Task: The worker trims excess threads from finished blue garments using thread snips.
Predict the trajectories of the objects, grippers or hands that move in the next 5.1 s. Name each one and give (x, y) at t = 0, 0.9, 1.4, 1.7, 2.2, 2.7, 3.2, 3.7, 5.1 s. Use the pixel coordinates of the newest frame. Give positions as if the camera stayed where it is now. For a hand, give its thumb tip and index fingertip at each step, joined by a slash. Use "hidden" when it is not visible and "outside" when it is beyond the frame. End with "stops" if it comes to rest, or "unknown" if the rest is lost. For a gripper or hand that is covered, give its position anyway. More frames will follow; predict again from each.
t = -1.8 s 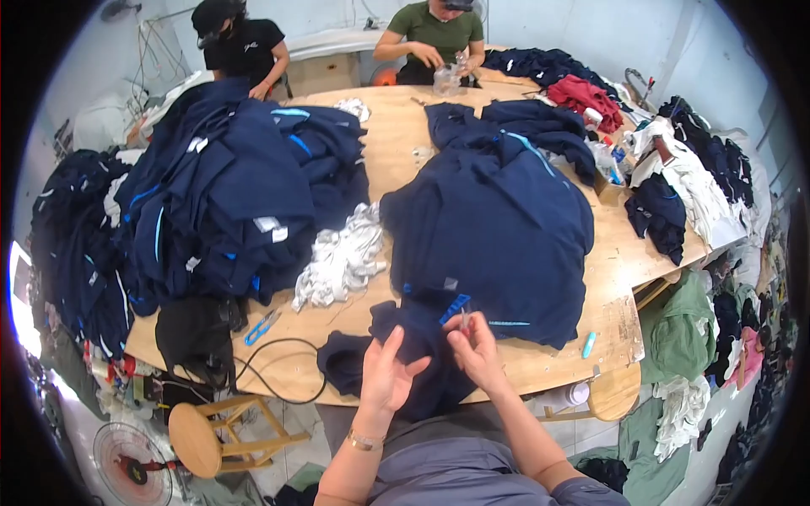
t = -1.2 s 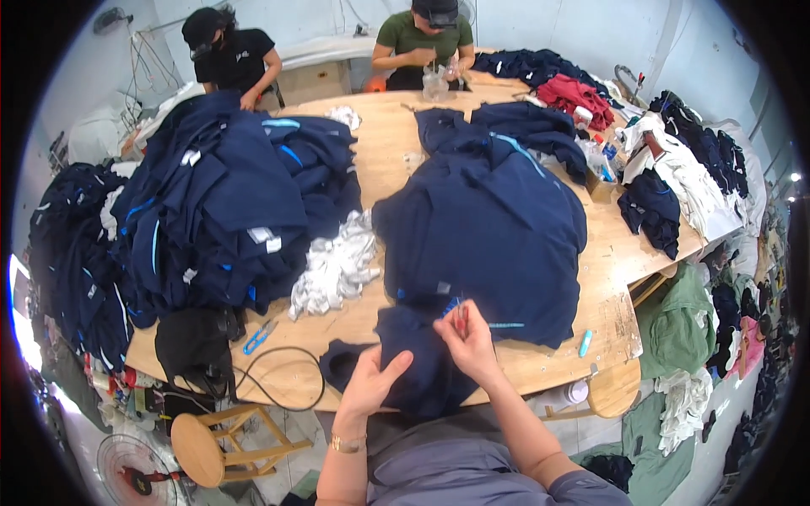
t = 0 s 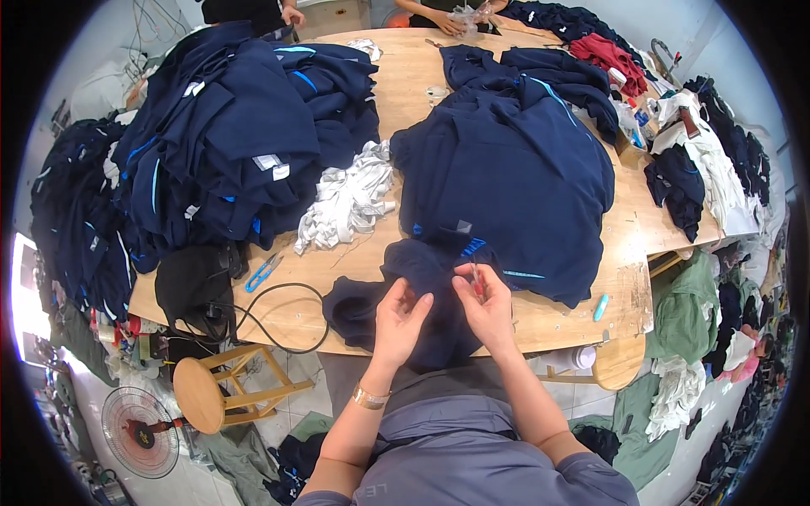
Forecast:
red-handled thread snips: (477, 281) (468, 288) (469, 285) (462, 289) (488, 280) (504, 282) (538, 262) (525, 279) (447, 303)
left hand: (431, 296)/(425, 291) (448, 312)/(440, 307) (410, 277)/(428, 276) (421, 281)/(430, 286) (417, 289)/(441, 303) (396, 316)/(388, 310) (343, 310)/(364, 308) (394, 304)/(423, 314) (396, 305)/(414, 322)
right hand: (452, 280)/(461, 276) (451, 285)/(448, 273) (459, 291)/(473, 294) (449, 296)/(470, 296) (456, 296)/(481, 293) (491, 294)/(507, 285) (516, 273)/(524, 265) (509, 284)/(509, 271) (437, 313)/(458, 309)

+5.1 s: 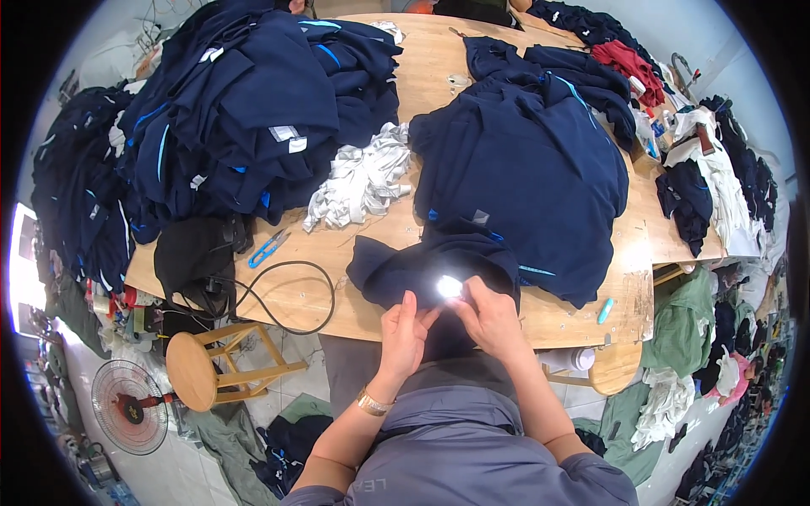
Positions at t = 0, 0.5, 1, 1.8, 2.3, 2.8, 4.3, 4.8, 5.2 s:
navy blue garment: (433, 278) (435, 282) (435, 281) (436, 282) (432, 288) (435, 286) (437, 306) (435, 310) (436, 302)
red-handled thread snips: (458, 292) (453, 295) (479, 287) (514, 274) (479, 290) (459, 336) (428, 264) (408, 273) (448, 232)
left hand: (406, 291)/(424, 310) (409, 296)/(429, 311) (404, 291)/(425, 300) (404, 288)/(423, 291) (397, 300)/(399, 308) (344, 264)/(366, 261) (373, 289)/(405, 280) (350, 280)/(395, 282) (411, 303)/(375, 278)
right hand: (448, 302)/(469, 299) (445, 304)/(464, 299) (456, 280)/(464, 277) (483, 279)/(479, 285) (457, 298)/(462, 304) (445, 347)/(452, 339) (420, 271)/(409, 247) (404, 282)/(385, 259) (419, 253)/(412, 253)

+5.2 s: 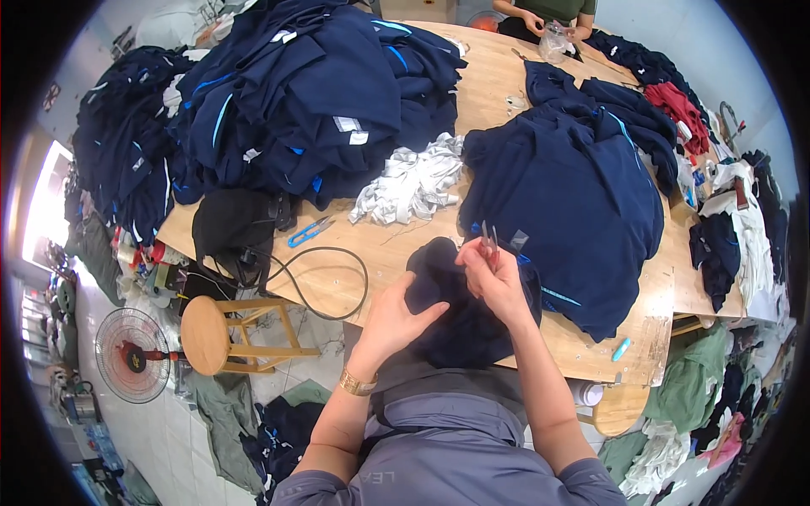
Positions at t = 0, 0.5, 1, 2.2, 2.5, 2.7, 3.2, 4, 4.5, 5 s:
red-handled thread snips: (489, 245) (471, 243) (605, 231) (499, 258) (464, 284) (462, 283) (461, 286) (464, 288) (462, 289) (493, 257)
left hand: (442, 307)/(411, 278) (439, 304)/(419, 270) (412, 281)/(401, 251) (432, 290)/(426, 278) (431, 296)/(430, 279) (433, 299)/(432, 282) (441, 304)/(437, 287) (444, 303)/(439, 286) (445, 303)/(438, 287) (424, 307)/(414, 291)
right hand: (459, 260)/(452, 259) (442, 260)/(448, 264) (577, 216)/(569, 226) (490, 263)/(477, 276) (455, 294)/(476, 290) (450, 295)/(476, 288) (450, 299)/(478, 286) (453, 302)/(483, 289) (452, 304)/(482, 290) (485, 269)/(502, 266)

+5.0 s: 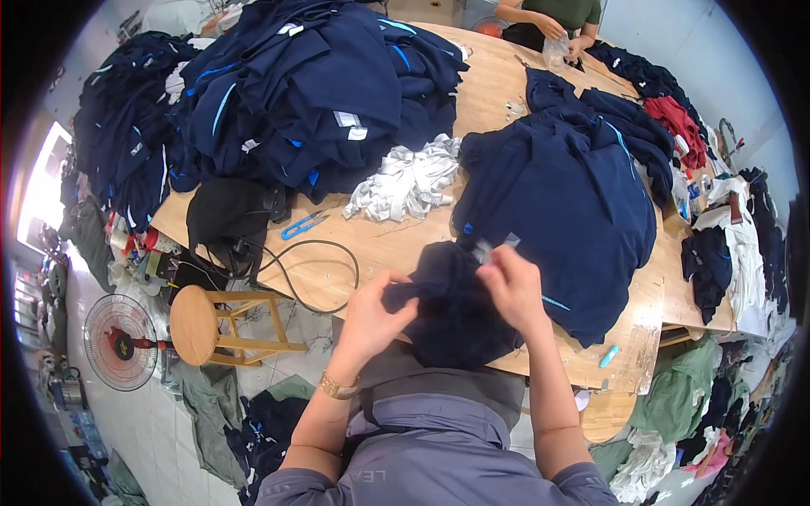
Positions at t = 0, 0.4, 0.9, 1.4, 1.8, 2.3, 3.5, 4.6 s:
navy blue garment: (456, 307) (443, 306) (466, 304) (471, 315) (464, 315) (472, 319) (464, 316) (469, 313)
red-handled thread snips: (486, 257) (504, 266) (555, 285) (488, 297) (521, 295) (508, 287) (494, 294) (550, 285)
left hand: (414, 303)/(405, 287) (405, 279)/(378, 265) (432, 271)/(426, 258) (445, 288)/(450, 266) (456, 287)/(448, 284) (459, 299)/(454, 289) (461, 296)/(455, 287) (441, 303)/(436, 283)
right hand: (477, 268)/(494, 267) (476, 276)/(507, 275) (523, 296)/(540, 293) (469, 289)/(485, 290) (483, 293)/(509, 294) (477, 292)/(500, 289) (483, 304)/(505, 301) (517, 283)/(537, 283)

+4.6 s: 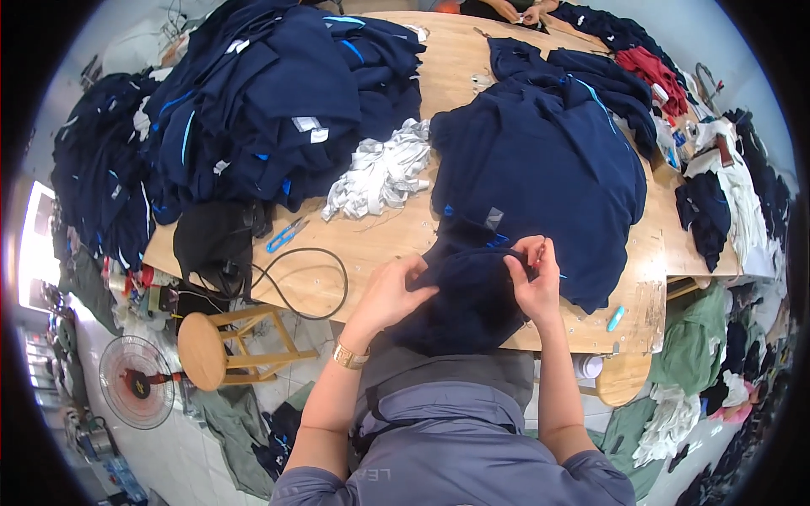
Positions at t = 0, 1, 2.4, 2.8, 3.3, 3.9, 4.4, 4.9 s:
red-handled thread snips: (539, 257) (478, 249) (471, 267) (474, 262) (499, 229) (459, 269) (467, 265) (474, 258)
left hand: (431, 291)/(423, 272) (451, 289)/(443, 271) (446, 279)/(443, 270) (446, 285)/(441, 267) (442, 264)/(440, 261) (426, 247)/(424, 251) (422, 244)/(420, 249) (435, 272)/(426, 256)
right hand: (505, 259)/(525, 257) (450, 252)/(470, 248) (461, 281)/(475, 270) (453, 259)/(450, 257) (473, 241)/(462, 245) (452, 284)/(480, 279) (459, 279)/(486, 272) (450, 272)/(457, 263)

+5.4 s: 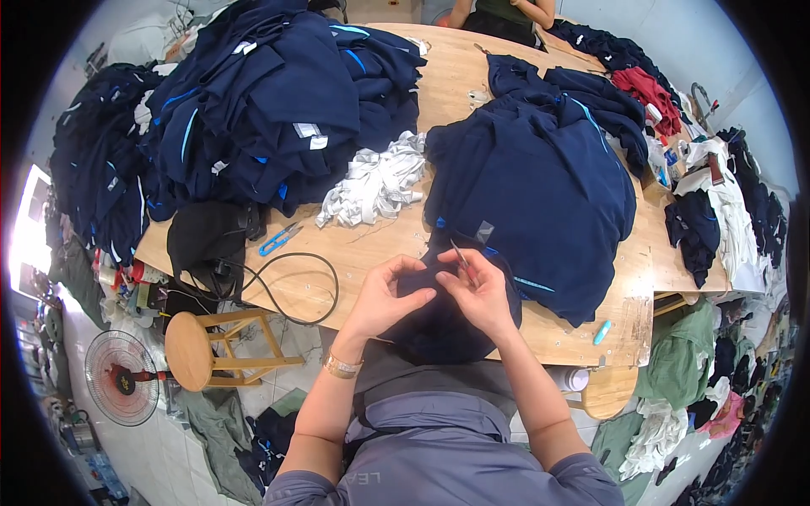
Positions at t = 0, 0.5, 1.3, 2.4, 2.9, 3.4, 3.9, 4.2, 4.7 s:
navy blue garment: (449, 314) (449, 309) (443, 316) (444, 315) (445, 317) (443, 309) (455, 308) (458, 292) (455, 312)
red-handled thread snips: (464, 268) (499, 252) (468, 265) (462, 284) (465, 274) (503, 292) (548, 278) (549, 271) (529, 256)
left hand: (432, 295)/(427, 274) (429, 295)/(429, 268) (415, 292)/(430, 274) (425, 288)/(431, 262) (424, 288)/(429, 258) (417, 285)/(413, 256) (417, 256)/(421, 243) (478, 332)/(470, 310) (490, 303)/(506, 272)
right hand: (438, 280)/(442, 261) (476, 253)/(476, 253) (442, 275)/(451, 268) (455, 295)/(477, 292) (459, 284)/(482, 283) (473, 311)/(508, 304) (526, 284)/(536, 289) (532, 277)/(535, 262) (500, 265)/(509, 269)

